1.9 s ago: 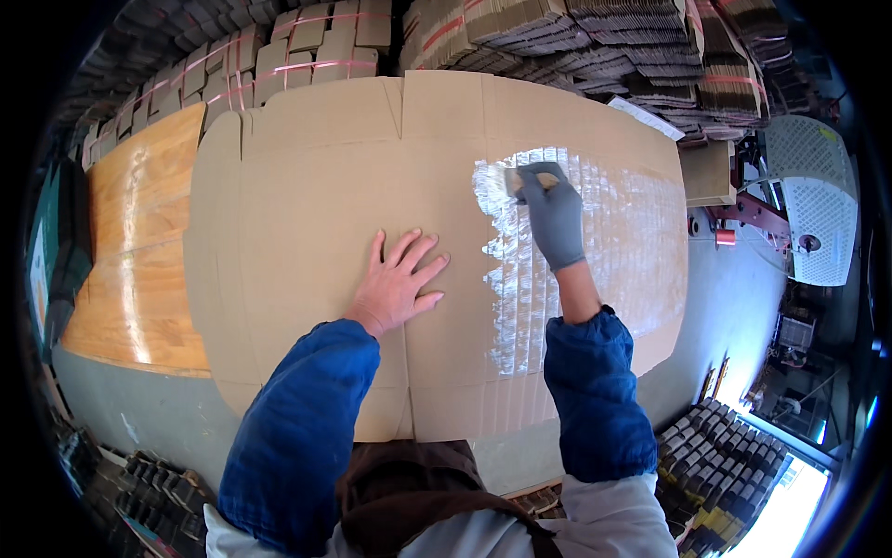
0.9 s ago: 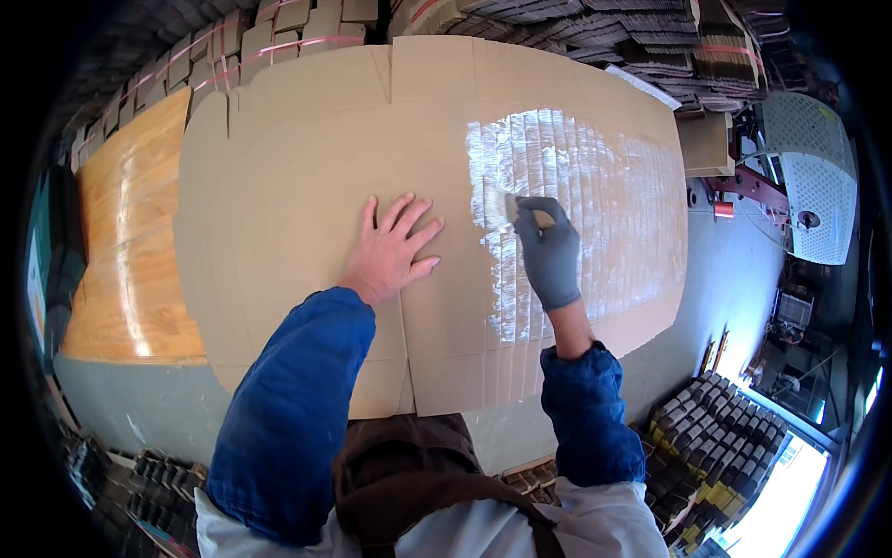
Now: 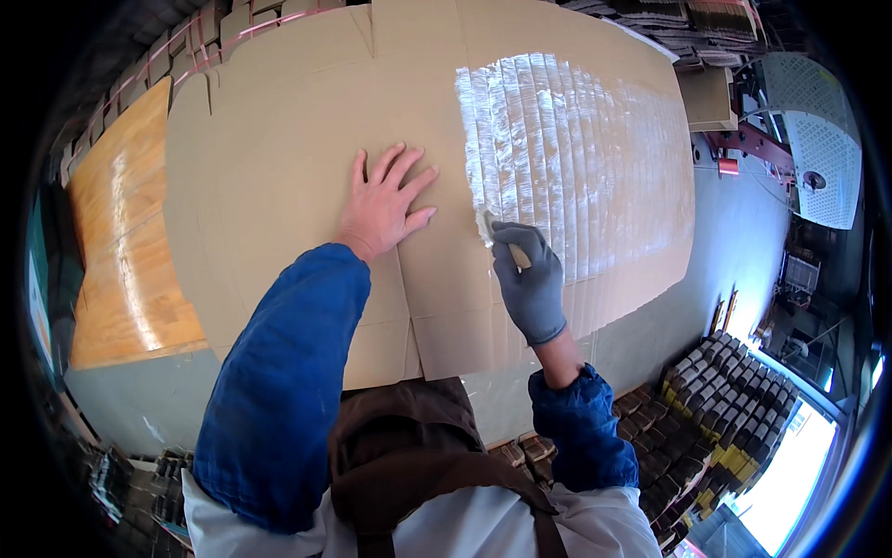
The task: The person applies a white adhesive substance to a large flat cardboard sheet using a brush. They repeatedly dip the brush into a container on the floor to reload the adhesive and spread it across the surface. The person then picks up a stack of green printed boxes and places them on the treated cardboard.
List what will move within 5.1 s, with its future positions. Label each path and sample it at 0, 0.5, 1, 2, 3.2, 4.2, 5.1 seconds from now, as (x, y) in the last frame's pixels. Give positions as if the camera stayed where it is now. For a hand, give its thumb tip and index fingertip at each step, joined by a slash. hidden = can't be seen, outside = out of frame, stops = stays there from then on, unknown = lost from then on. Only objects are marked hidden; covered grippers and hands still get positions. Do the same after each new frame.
wooden-handled glue brush: (499, 234) (497, 219) (497, 244) (507, 293) (502, 316) (558, 170) (584, 77)
right hand: (507, 245)/(511, 232) (506, 233)/(511, 221) (506, 254)/(509, 242) (510, 317)/(515, 304) (513, 350)/(507, 340) (544, 196)/(537, 183) (589, 86)/(593, 83)

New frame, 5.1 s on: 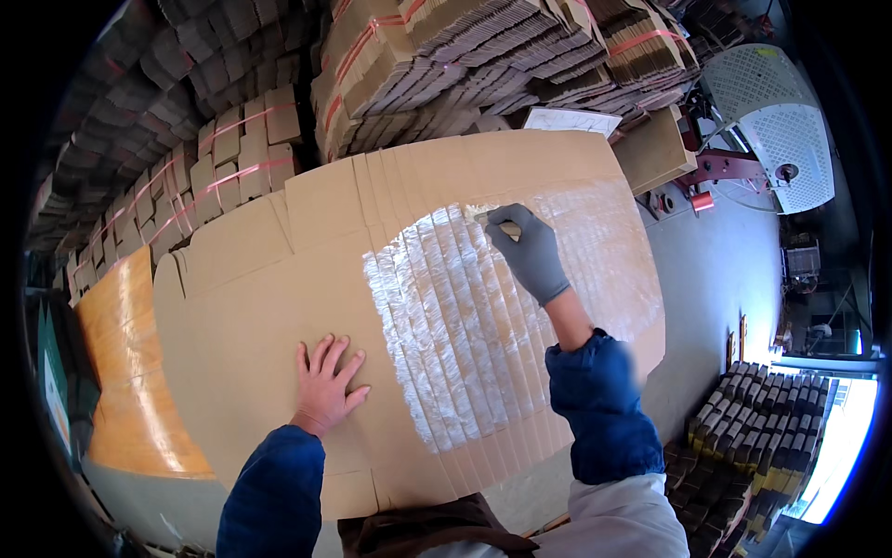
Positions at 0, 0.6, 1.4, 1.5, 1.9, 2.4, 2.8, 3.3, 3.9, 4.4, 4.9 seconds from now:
wooden-handled glue brush: (489, 219) (502, 214) (551, 200) (493, 199) (445, 218) (384, 236) (388, 226) (390, 232) (390, 245) (412, 248) (395, 243)
right hand: (496, 227)/(500, 221) (520, 212)/(525, 209) (546, 199)/(550, 197) (496, 205)/(498, 200) (450, 218)/(457, 214) (390, 227)/(394, 224) (382, 221)/(391, 217) (388, 227)/(393, 222) (387, 242)/(394, 239) (408, 261)/(410, 254) (403, 258)/(403, 251)

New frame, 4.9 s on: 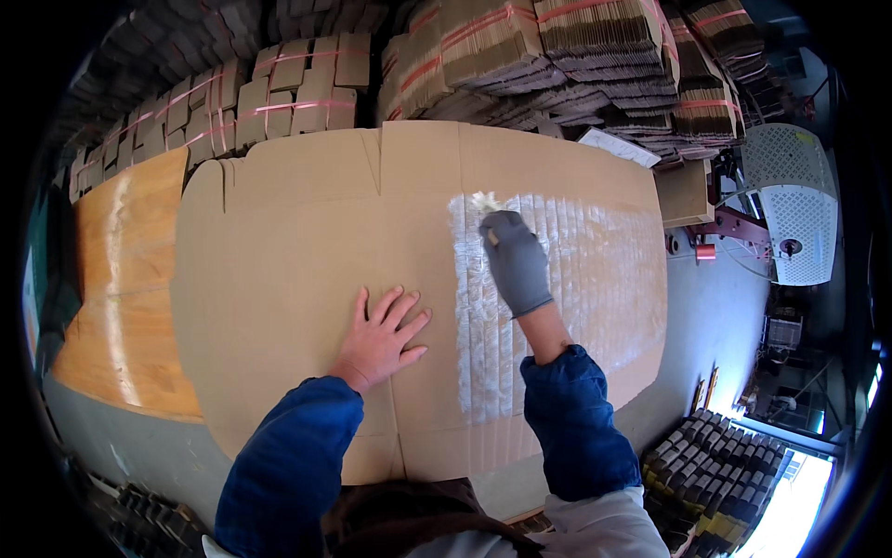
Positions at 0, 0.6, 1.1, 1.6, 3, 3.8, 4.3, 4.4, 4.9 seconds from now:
wooden-handled glue brush: (486, 213) (519, 213) (527, 211) (482, 272) (604, 332) (565, 386) (570, 338) (554, 342) (602, 363)
right hand: (491, 229)/(492, 223) (508, 229)/(511, 224) (522, 227)/(522, 222) (478, 290)/(475, 281) (604, 339)/(604, 337) (552, 402)/(557, 394) (561, 354)/(562, 346) (553, 357)/(555, 350) (594, 377)/(596, 369)

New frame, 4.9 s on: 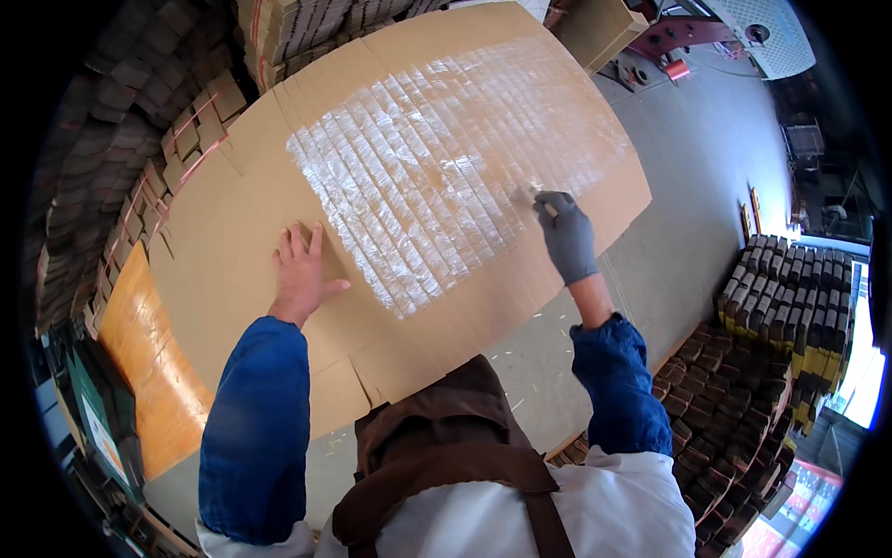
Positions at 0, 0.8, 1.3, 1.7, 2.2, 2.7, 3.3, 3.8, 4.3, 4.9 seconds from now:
wooden-handled glue brush: (537, 199) (488, 247) (487, 179) (529, 122) (503, 53) (446, 63) (475, 56) (488, 44) (528, 30) (503, 28)
right hand: (535, 219)/(531, 209) (517, 257)/(513, 247) (505, 182)/(501, 176) (525, 123)/(525, 123) (502, 58)/(497, 53) (455, 77)/(454, 71) (487, 63)/(485, 61) (494, 27)/(499, 27) (518, 16)/(526, 13) (496, 25)/(502, 23)

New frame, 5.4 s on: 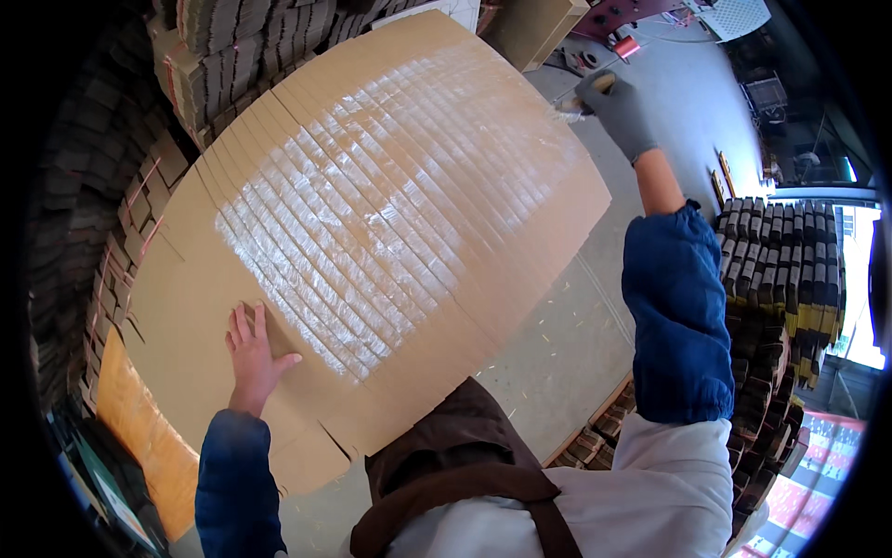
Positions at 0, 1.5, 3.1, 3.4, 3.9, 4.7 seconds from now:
wooden-handled glue brush: (576, 100) (488, 256) (435, 85) (428, 50) (423, 38) (302, 154)
left hand: (292, 360)/(256, 304) (288, 358)/(253, 304) (289, 393)/(249, 334) (293, 392)/(254, 335) (295, 382)/(256, 328) (305, 363)/(265, 310)
right hand: (576, 86)/(578, 91) (503, 279)/(498, 271) (451, 80)/(453, 74) (434, 43)/(439, 40) (413, 33)/(417, 33) (295, 162)/(307, 155)

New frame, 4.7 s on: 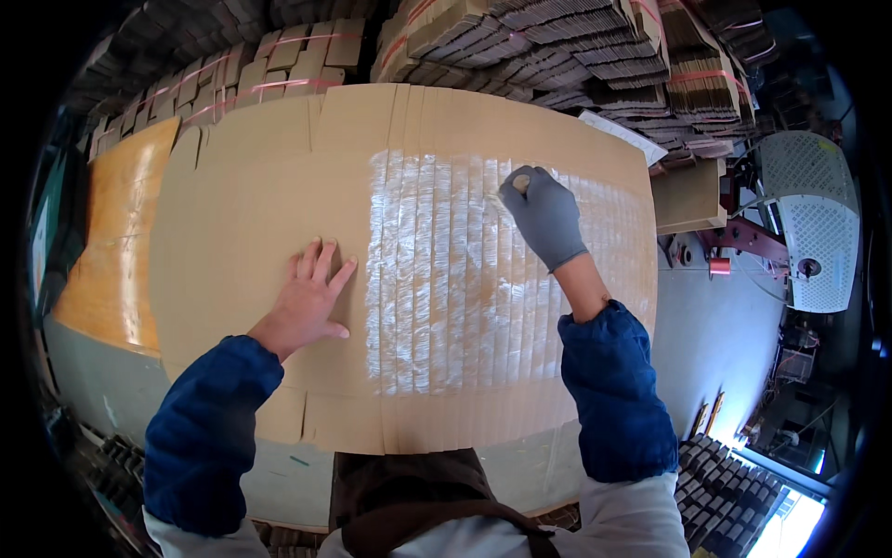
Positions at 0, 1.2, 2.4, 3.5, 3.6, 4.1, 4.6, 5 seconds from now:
wooden-handled glue brush: (510, 188) (496, 191) (455, 273) (506, 340) (490, 336) (453, 321) (434, 315) (452, 256)
right hand: (502, 189)/(510, 192) (496, 179)/(507, 181) (460, 297)/(458, 290) (505, 342)/(508, 339) (484, 343)/(486, 340) (453, 318)/(459, 318) (428, 315)/(434, 313) (449, 256)/(457, 252)

